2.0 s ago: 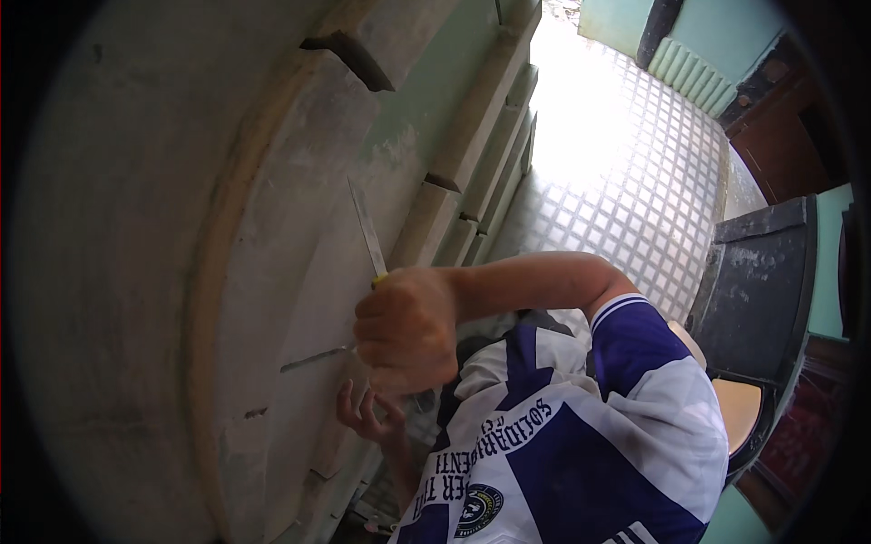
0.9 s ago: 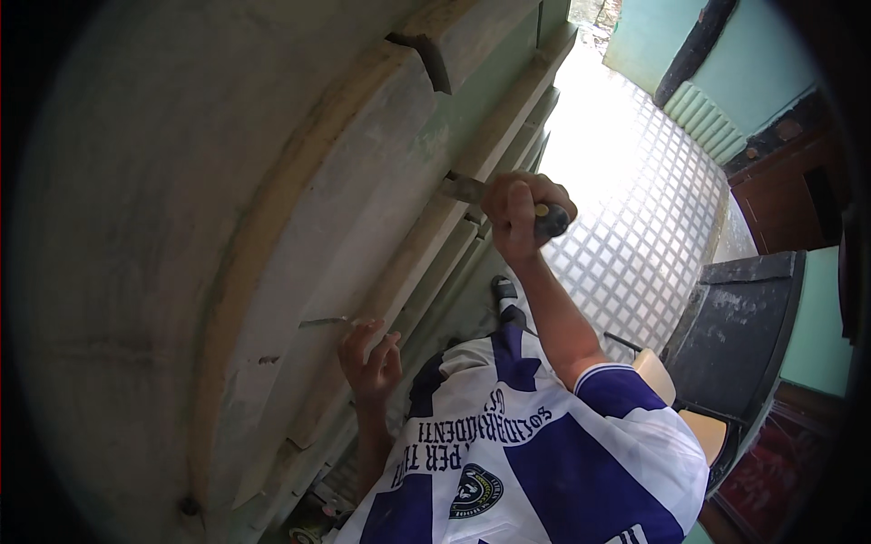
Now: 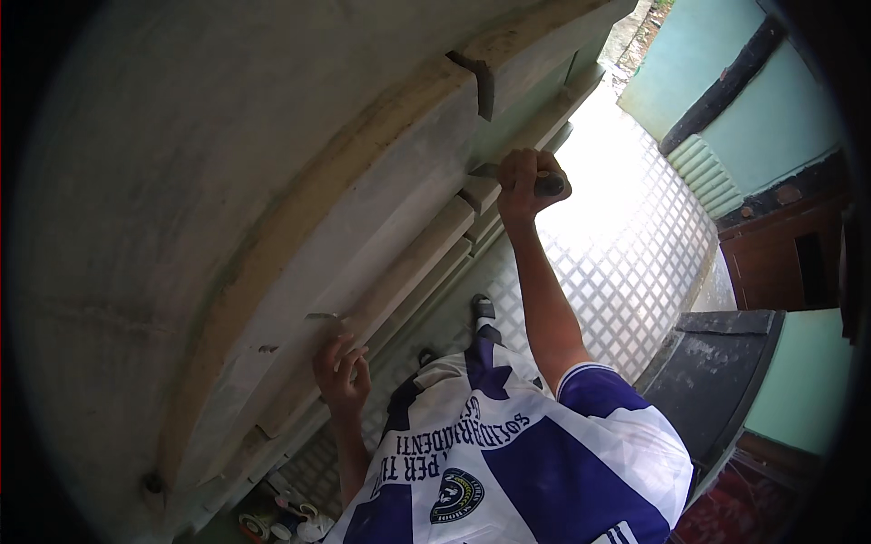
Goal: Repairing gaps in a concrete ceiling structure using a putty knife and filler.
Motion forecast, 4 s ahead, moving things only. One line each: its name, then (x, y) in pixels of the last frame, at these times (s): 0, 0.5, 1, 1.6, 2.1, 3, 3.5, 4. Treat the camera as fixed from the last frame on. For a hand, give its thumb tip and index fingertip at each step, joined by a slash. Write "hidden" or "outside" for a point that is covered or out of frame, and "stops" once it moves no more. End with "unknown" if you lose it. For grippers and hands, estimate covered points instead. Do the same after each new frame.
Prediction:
putty knife with black and yellow handle: (517, 177) (522, 166) (508, 175) (548, 156) (540, 150) (542, 163) (535, 166) (519, 162)
left hand: (355, 358)/(359, 351) (369, 340)/(375, 333) (376, 325)/(379, 316) (383, 324)/(371, 307) (324, 370)/(298, 396) (281, 377)/(298, 394) (284, 380)/(284, 388) (280, 383)/(300, 396)
right hand: (527, 149)/(521, 178) (542, 142)/(540, 174) (521, 153)/(519, 179) (534, 155)/(522, 159) (505, 132)/(525, 152) (507, 154)/(515, 162) (512, 162)/(515, 166) (502, 150)/(511, 157)

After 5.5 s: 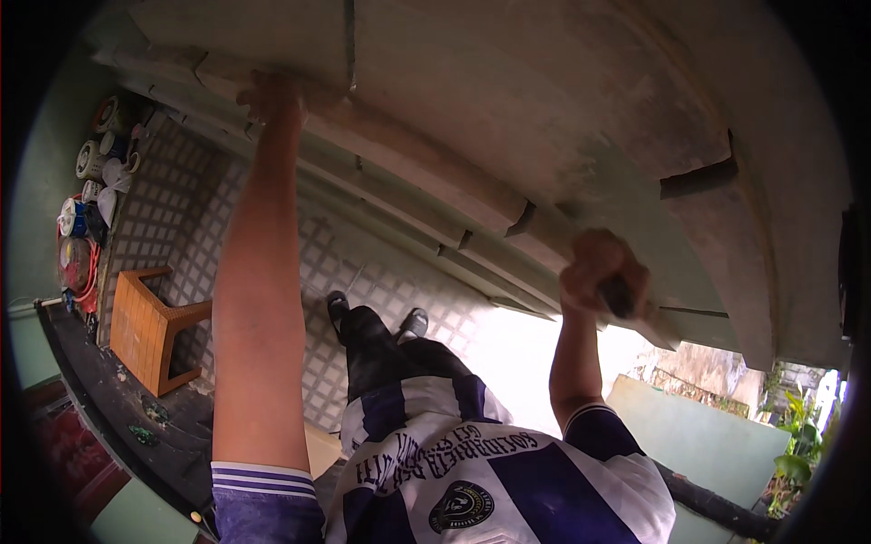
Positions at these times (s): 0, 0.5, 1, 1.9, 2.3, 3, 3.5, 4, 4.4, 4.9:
putty knife with black and yellow handle: (603, 276) (586, 275) (599, 277) (593, 259) (571, 234) (474, 354) (483, 356) (476, 340) (438, 314) (445, 307)
left hand: (272, 69)/(248, 90) (261, 73)/(246, 92) (271, 78)/(253, 81) (280, 71)/(266, 72) (269, 76)/(259, 81) (266, 77)/(254, 101) (422, 163)/(387, 92) (437, 292)/(452, 242) (307, 294)/(302, 259) (301, 267)/(295, 230)
right hand: (605, 259)/(609, 268) (595, 262)/(592, 266) (595, 249)/(600, 260) (584, 234)/(595, 249) (570, 218)/(571, 233) (515, 332)/(511, 331) (484, 342)/(494, 340) (464, 332)/(481, 328) (447, 327)/(448, 328) (429, 348)/(453, 321)

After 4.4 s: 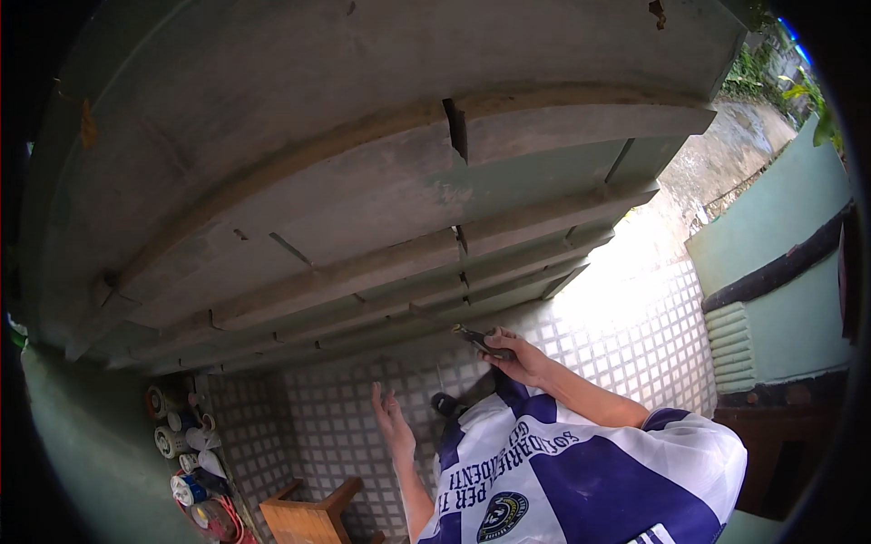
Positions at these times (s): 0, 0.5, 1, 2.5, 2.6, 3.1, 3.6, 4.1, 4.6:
putty knife with black and yellow handle: (476, 339) (467, 330) (470, 262) (422, 238) (422, 234) (418, 233) (455, 209) (424, 228) (421, 229)
left hand: (395, 399)/(376, 383) (376, 386)/(356, 370) (267, 299)/(233, 295) (252, 236)/(216, 215) (259, 231)/(214, 200) (248, 224)/(208, 201) (249, 224)/(204, 197) stops
right hand: (489, 340)/(491, 341) (482, 360)/(479, 333) (478, 292)/(473, 267) (405, 238)/(429, 203) (403, 237)/(429, 202) (400, 236)/(430, 201) (444, 198)/(480, 169) (400, 231)/(430, 197) (397, 232)/(433, 199)

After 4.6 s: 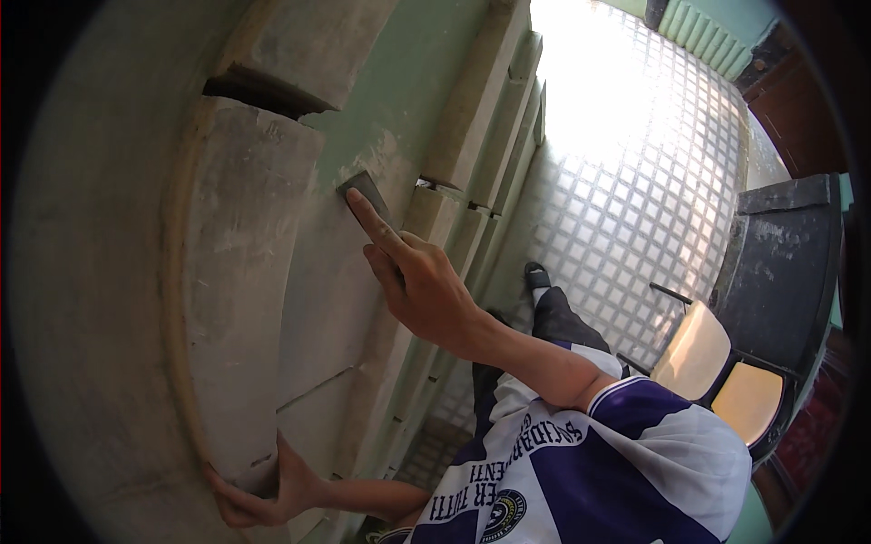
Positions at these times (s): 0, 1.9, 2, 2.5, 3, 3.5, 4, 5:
putty knife with black and yellow handle: (386, 228) (392, 222) (397, 222) (398, 211) (394, 200) (397, 215) (395, 172) (397, 161)
right hand: (371, 258)/(359, 190) (367, 249)/(355, 181) (378, 249)/(361, 185) (371, 234)/(358, 172) (376, 227)/(360, 162) (376, 247)/(361, 183) (377, 204)/(360, 141) (380, 187)/(367, 121)

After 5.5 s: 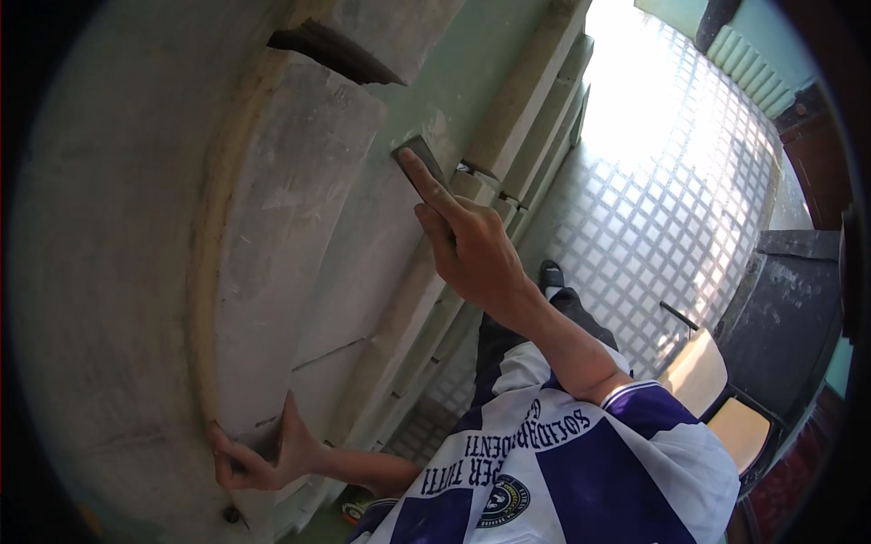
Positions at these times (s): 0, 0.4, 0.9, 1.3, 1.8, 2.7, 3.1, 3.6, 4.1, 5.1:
putty knife with black and yellow handle: (442, 188) (443, 179) (443, 189) (435, 203) (431, 200) (487, 200) (578, 290) (479, 333) (459, 310) (448, 254)
left hand: (264, 383)/(205, 422) (264, 386)/(207, 425) (263, 385)/(208, 424) (266, 383)/(204, 425) (263, 383)/(205, 421) (278, 381)/(210, 407) (297, 391)/(212, 405) (299, 378)/(217, 401) (304, 388)/(221, 403) (307, 398)/(221, 396)
right hand: (422, 215)/(412, 152) (416, 204)/(407, 139) (419, 215)/(408, 152) (413, 227)/(408, 165) (404, 221)/(404, 156) (468, 208)/(476, 161) (568, 284)/(573, 251) (458, 340)/(460, 336) (441, 323)/(446, 318) (427, 250)/(444, 205)

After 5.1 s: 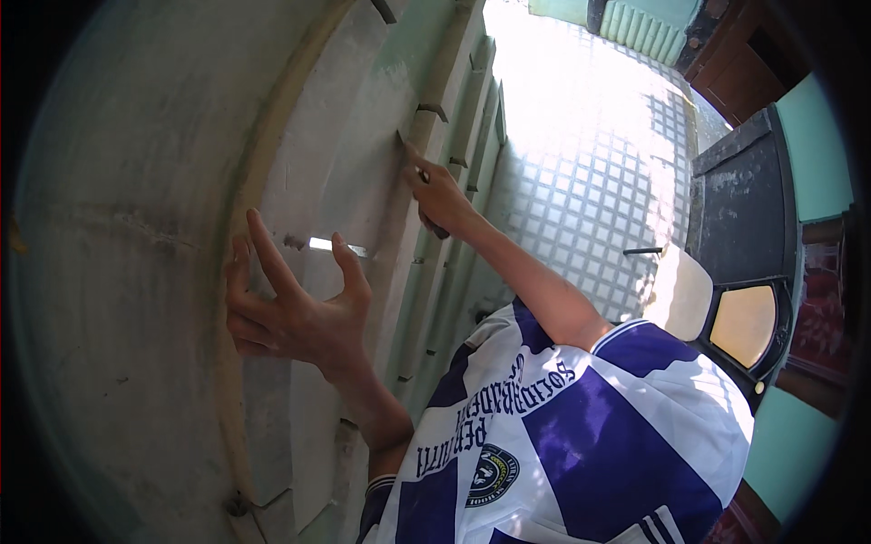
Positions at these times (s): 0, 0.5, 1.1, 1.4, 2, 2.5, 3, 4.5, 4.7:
putty knife with black and yellow handle: (422, 174) (422, 164) (429, 161) (413, 223) (492, 216) (480, 262) (447, 173) (408, 180) (412, 160)
left hand: (330, 237)/(252, 211) (335, 238)/(255, 211) (329, 236)/(256, 207) (321, 253)/(277, 218) (428, 301)/(405, 278) (461, 279)/(458, 254) (335, 375)/(333, 373) (294, 375)/(229, 437) (298, 373)/(233, 437)
right hand: (406, 167)/(410, 142) (408, 166)/(413, 139) (411, 162)/(415, 138) (401, 223)/(397, 195) (494, 235)/(480, 203) (497, 271)/(465, 235) (443, 191)/(429, 151) (400, 180)/(407, 143) (403, 164)/(410, 132)

